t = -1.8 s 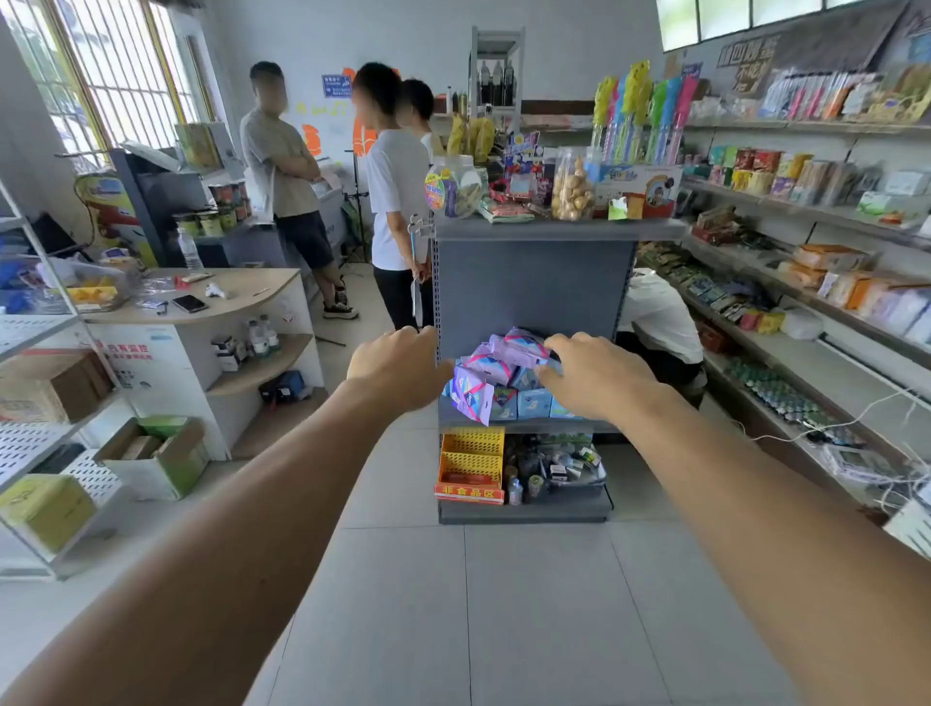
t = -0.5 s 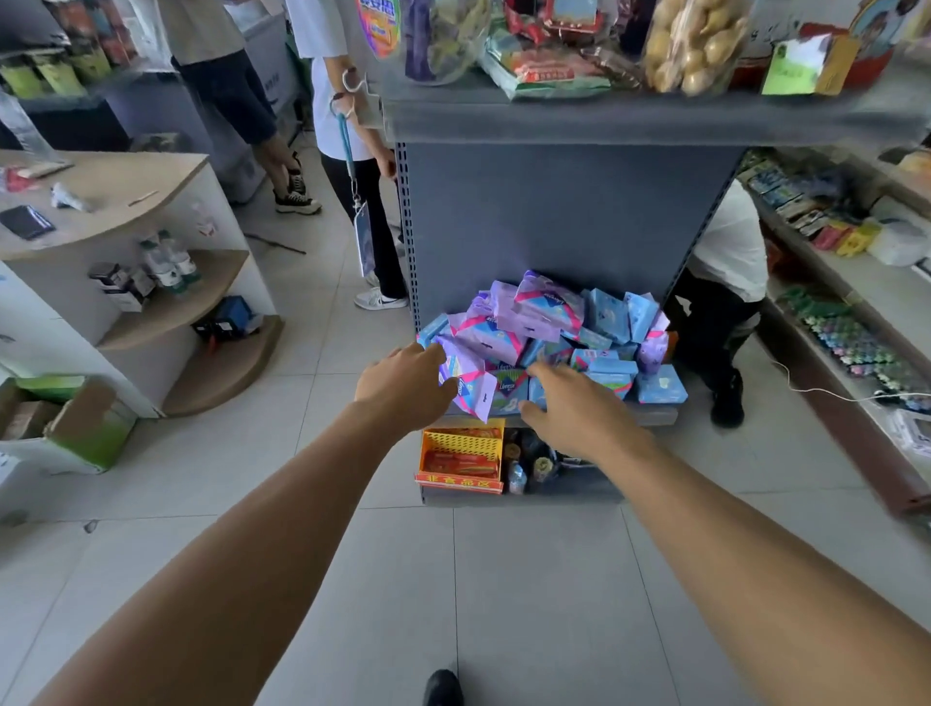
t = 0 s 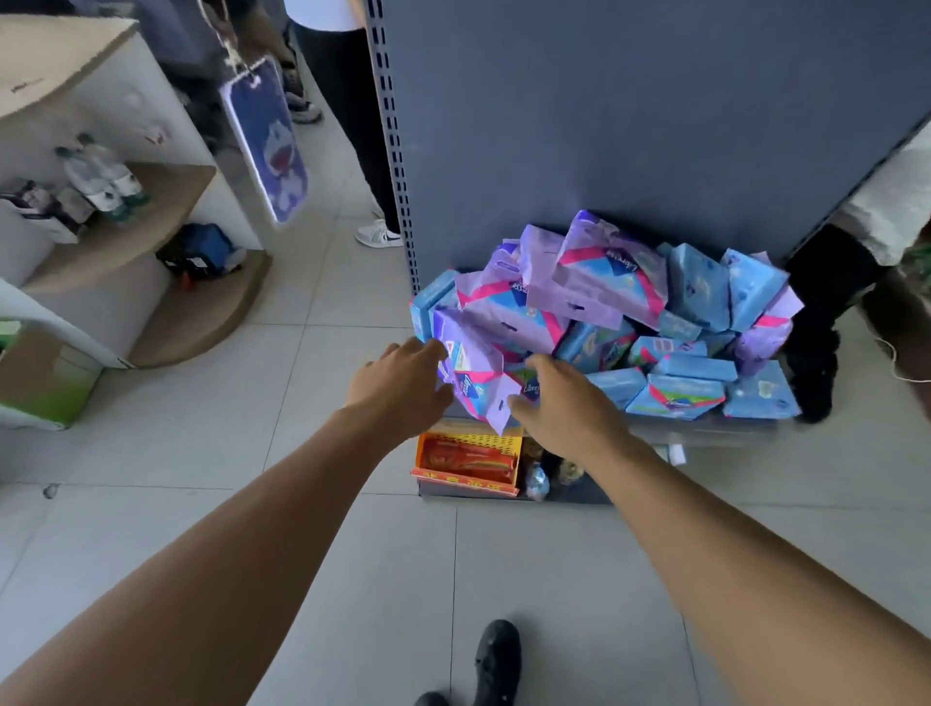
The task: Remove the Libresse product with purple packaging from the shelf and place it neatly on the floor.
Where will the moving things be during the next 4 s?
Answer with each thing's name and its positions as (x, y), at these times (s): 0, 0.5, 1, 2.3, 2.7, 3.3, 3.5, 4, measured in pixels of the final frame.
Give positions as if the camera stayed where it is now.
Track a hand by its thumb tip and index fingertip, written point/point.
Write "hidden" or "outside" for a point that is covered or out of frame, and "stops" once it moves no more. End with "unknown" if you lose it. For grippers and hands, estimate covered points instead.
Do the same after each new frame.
purple Libresse pack: (474, 367) (472, 372) (495, 340) outside outside (813, 616) stops
left hand: (451, 379)/(443, 343) (461, 373)/(476, 314) (492, 328)/(480, 314) outside outside (791, 588)/(790, 567) (860, 589)/(858, 578) outside
right hand: (512, 393)/(529, 365) (478, 366)/(484, 350) (524, 302)/(537, 286) outside outside (819, 646)/(835, 662) (871, 640)/(884, 644) outside

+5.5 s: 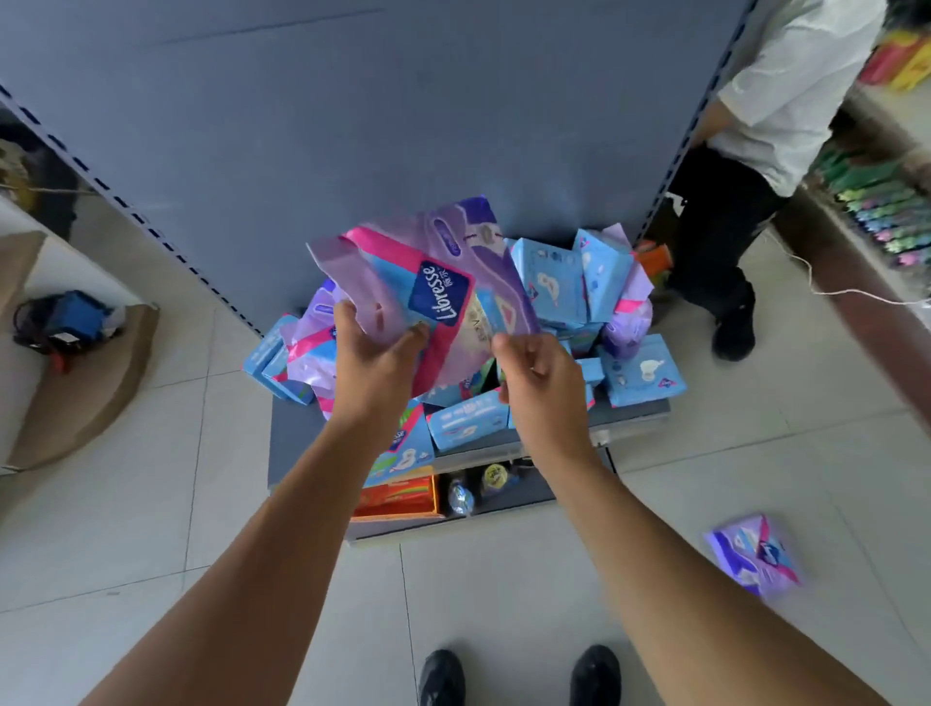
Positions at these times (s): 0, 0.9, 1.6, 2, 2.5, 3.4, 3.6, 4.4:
purple Libresse pack: (428, 296) outside outside (845, 645) (799, 624) (785, 631) stops
purple Libresse pack: hidden hidden hidden hidden hidden hidden (694, 321) (399, 307)
left hand: (431, 330)/(395, 306) outside outside (819, 625)/(809, 608) (783, 604)/(774, 594) outside outside (368, 332)/(340, 300)
right hand: (494, 337)/(503, 354) outside outside (854, 675)/(861, 686) (804, 652)/(808, 663) outside outside (438, 367)/(418, 317)

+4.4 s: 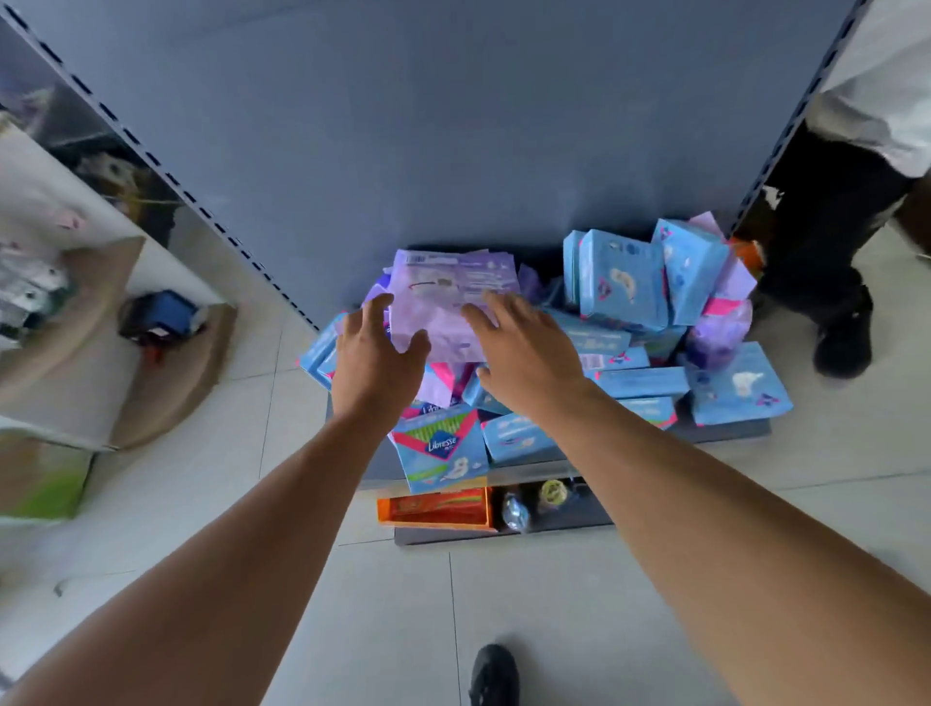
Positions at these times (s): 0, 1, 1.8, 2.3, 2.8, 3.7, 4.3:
purple Libresse pack: (451, 301) (514, 258) outside outside (891, 610) (885, 615) (885, 615)
left hand: (418, 329)/(389, 294) (476, 329)/(466, 303) outside outside (867, 592)/(856, 565) outside (574, 371)/(548, 313)
right hand: (493, 370)/(472, 314) (561, 192)/(577, 168) outside outside (894, 632)/(910, 650) outside (651, 394)/(647, 337)

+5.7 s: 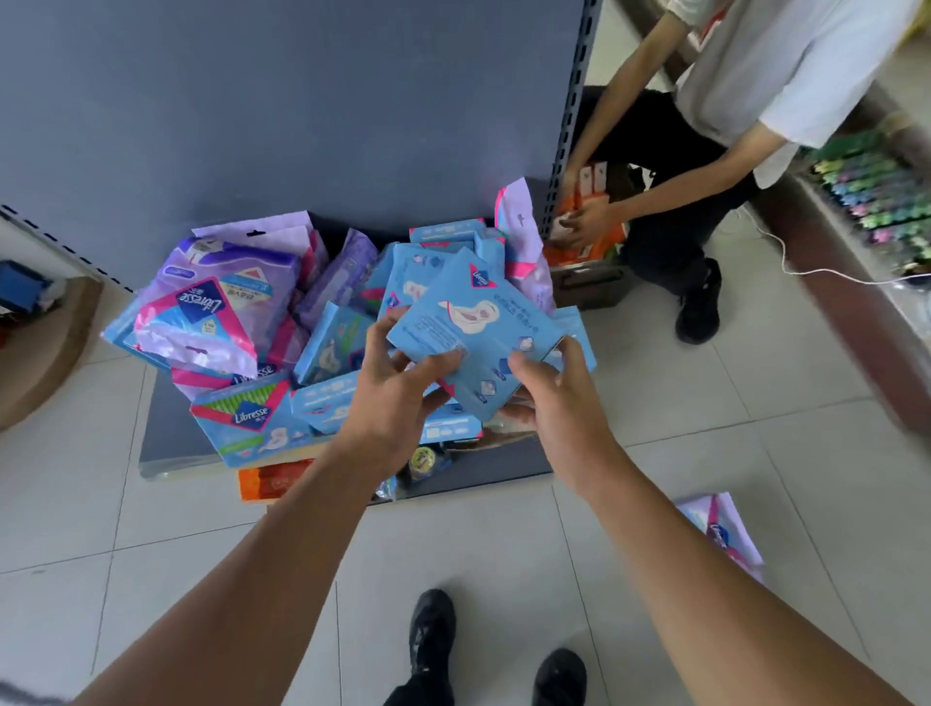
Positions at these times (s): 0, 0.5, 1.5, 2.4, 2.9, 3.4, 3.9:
small blue Libresse pack: (474, 333) (801, 450) outside outside stops
left hand: (456, 357)/(426, 322) (788, 453)/(771, 403) outside outside (787, 541)/(769, 498) (398, 450)/(381, 412) (398, 448)/(384, 402)
right hand: (513, 348)/(517, 336) (880, 483)/(896, 448) outside outside (874, 591)/(875, 539) (449, 465)/(464, 399) (462, 434)/(439, 384)

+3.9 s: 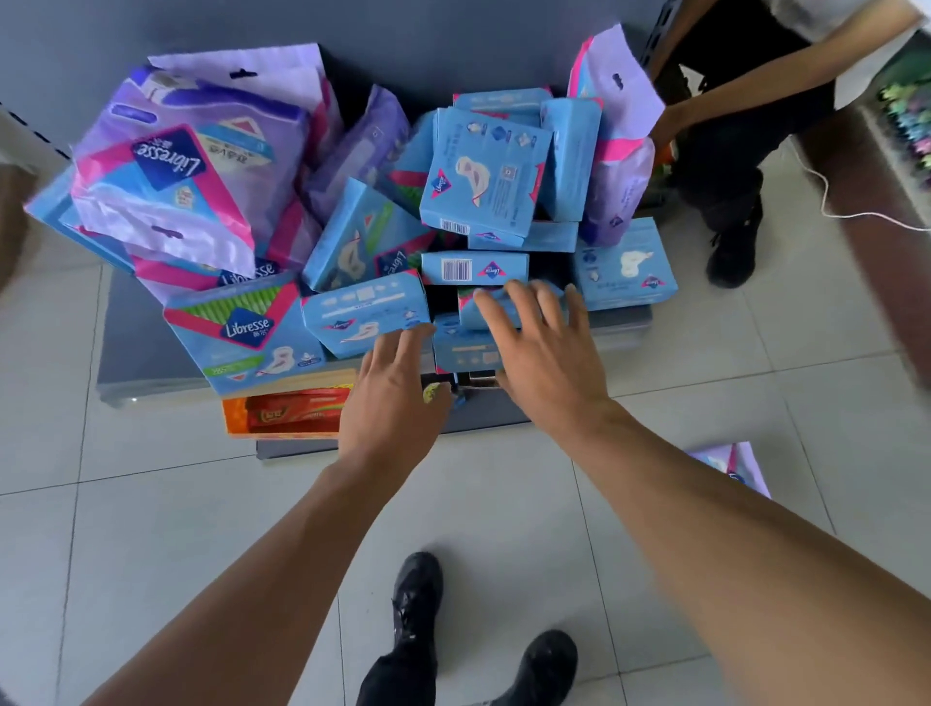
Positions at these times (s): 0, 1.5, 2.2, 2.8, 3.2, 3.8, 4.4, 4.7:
small blue Libresse pack with green stripes: (495, 306) (895, 575) outside (832, 688) outside outside outside outside
small blue Libresse pack: (465, 349) hidden hidden hidden hidden (802, 668) (797, 649) (797, 649)
left hand: (444, 378)/(426, 320) (893, 537)/(873, 513) outside (838, 678)/(829, 663) outside/(855, 691) (814, 652)/(801, 644) (834, 648)/(821, 629) outside
right hand: (518, 365)/(496, 301) outside outside outside/(839, 700) outside outside outside outside

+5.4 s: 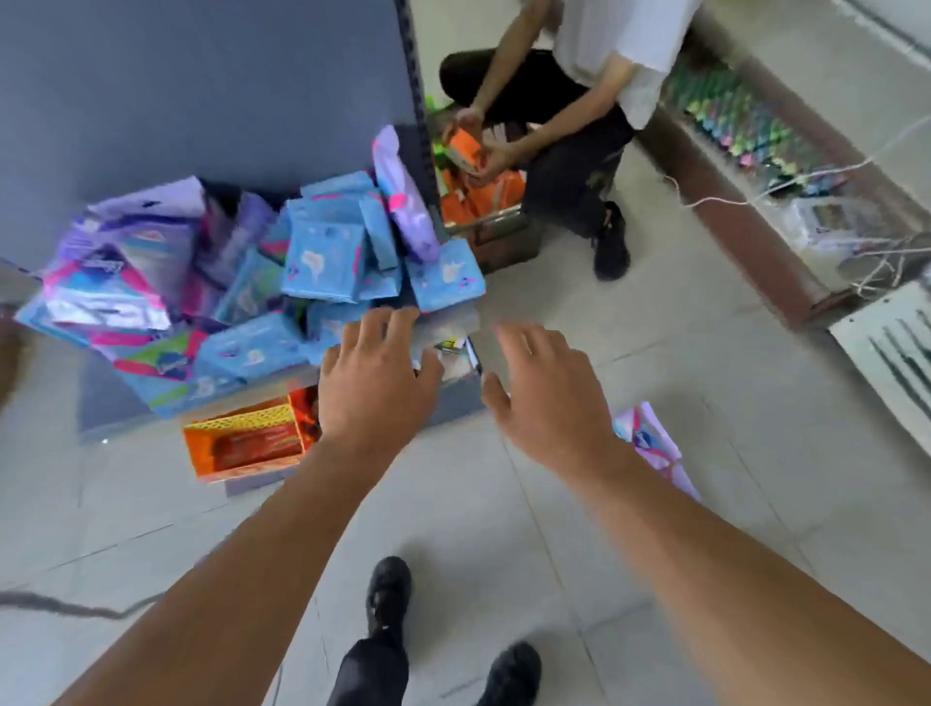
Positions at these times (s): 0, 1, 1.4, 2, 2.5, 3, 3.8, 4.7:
small blue Libresse pack: (335, 323) (330, 326) (323, 345) (340, 346) (371, 349) (502, 374) (761, 505) (828, 671)
small blue Libresse pack: (253, 346) (245, 338) (239, 340) (267, 365) (317, 352) hidden hidden hidden
left hand: (425, 355)/(408, 315) (250, 363)/(238, 322) (244, 366)/(238, 334) (279, 364)/(266, 357) (332, 336)/(369, 344) (453, 342)/(468, 356) (771, 456)/(747, 455) (814, 642)/(809, 627)
right hand: (491, 380)/(499, 336) (297, 361)/(328, 328) (297, 374)/(332, 343) (318, 381)/(349, 344) (365, 377)/(373, 350) (485, 389)/(513, 373) (810, 520)/(790, 502) (842, 687)/(844, 681)

